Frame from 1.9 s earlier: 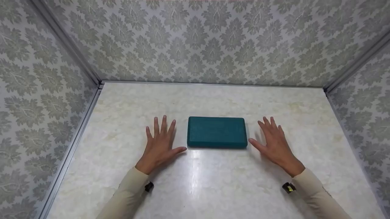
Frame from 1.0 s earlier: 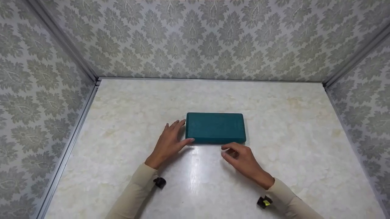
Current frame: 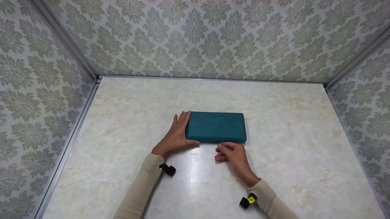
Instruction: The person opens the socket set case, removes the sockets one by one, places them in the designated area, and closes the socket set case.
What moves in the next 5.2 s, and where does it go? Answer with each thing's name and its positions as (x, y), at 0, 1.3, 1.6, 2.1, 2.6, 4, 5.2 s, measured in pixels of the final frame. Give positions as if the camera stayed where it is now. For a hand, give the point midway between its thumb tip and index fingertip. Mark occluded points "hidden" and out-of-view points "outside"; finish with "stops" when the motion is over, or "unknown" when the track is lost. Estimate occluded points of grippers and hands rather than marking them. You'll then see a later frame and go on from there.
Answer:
teal plastic socket set case: (216, 127) (218, 120) (218, 120) (218, 119) (216, 120) (218, 121) (219, 123)
left hand: (192, 125) (193, 117) (193, 116) (192, 117) (191, 118) (189, 114) (192, 122)
right hand: (214, 145) (216, 130) (216, 130) (215, 132) (214, 135) (249, 124) (246, 115)

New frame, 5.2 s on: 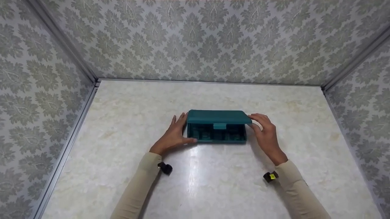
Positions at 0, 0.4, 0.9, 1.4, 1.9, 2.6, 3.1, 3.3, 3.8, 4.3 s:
right hand: (245, 118) (245, 110) (243, 103) (239, 102) (238, 105) (238, 107) (236, 102) stops

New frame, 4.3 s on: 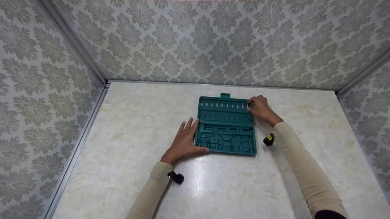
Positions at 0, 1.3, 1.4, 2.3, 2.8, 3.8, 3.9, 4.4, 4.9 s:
small silver bit socket: (249, 105) (251, 104) (253, 103) (265, 119) (266, 124) hidden hidden hidden hidden
right hand: (244, 104) (246, 103) (249, 102) (261, 120) (262, 123) (262, 121) (260, 118) (245, 109) (238, 105)

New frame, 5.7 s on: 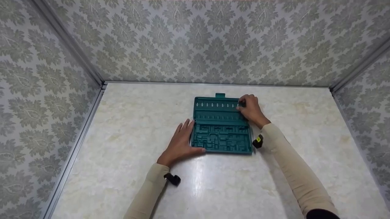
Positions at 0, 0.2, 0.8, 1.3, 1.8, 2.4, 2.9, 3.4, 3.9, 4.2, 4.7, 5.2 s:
small silver bit socket: (238, 105) (238, 105) (241, 100) (256, 101) (270, 113) (271, 120) (269, 122) stops
right hand: (235, 103) (235, 104) (237, 100) (250, 102) (264, 113) (267, 119) (266, 121) (265, 121) (265, 119) (257, 116) (242, 111) (232, 107)

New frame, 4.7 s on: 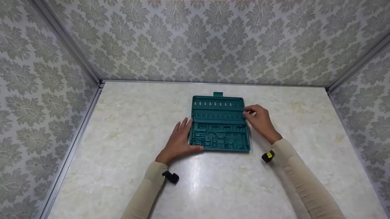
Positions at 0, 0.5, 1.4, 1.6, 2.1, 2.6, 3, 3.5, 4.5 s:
small silver bit socket: (230, 105) (230, 105) (230, 104) (230, 104) (231, 103) (234, 100) (243, 103) (259, 106) (270, 119)
right hand: (240, 110) (229, 105) (226, 103) (226, 102) (228, 102) (230, 101) (238, 103) (254, 107) (265, 118)

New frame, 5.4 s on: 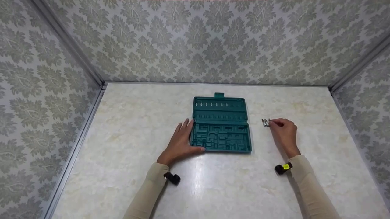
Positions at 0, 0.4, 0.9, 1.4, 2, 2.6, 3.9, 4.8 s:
small silver bit socket: (227, 105) (227, 105) (227, 105) (227, 105) (227, 105) (227, 105) (228, 103) (240, 103)
right hand: (266, 120) (268, 118) (263, 112) (246, 111) (227, 107) (223, 103) (224, 103) (236, 104)

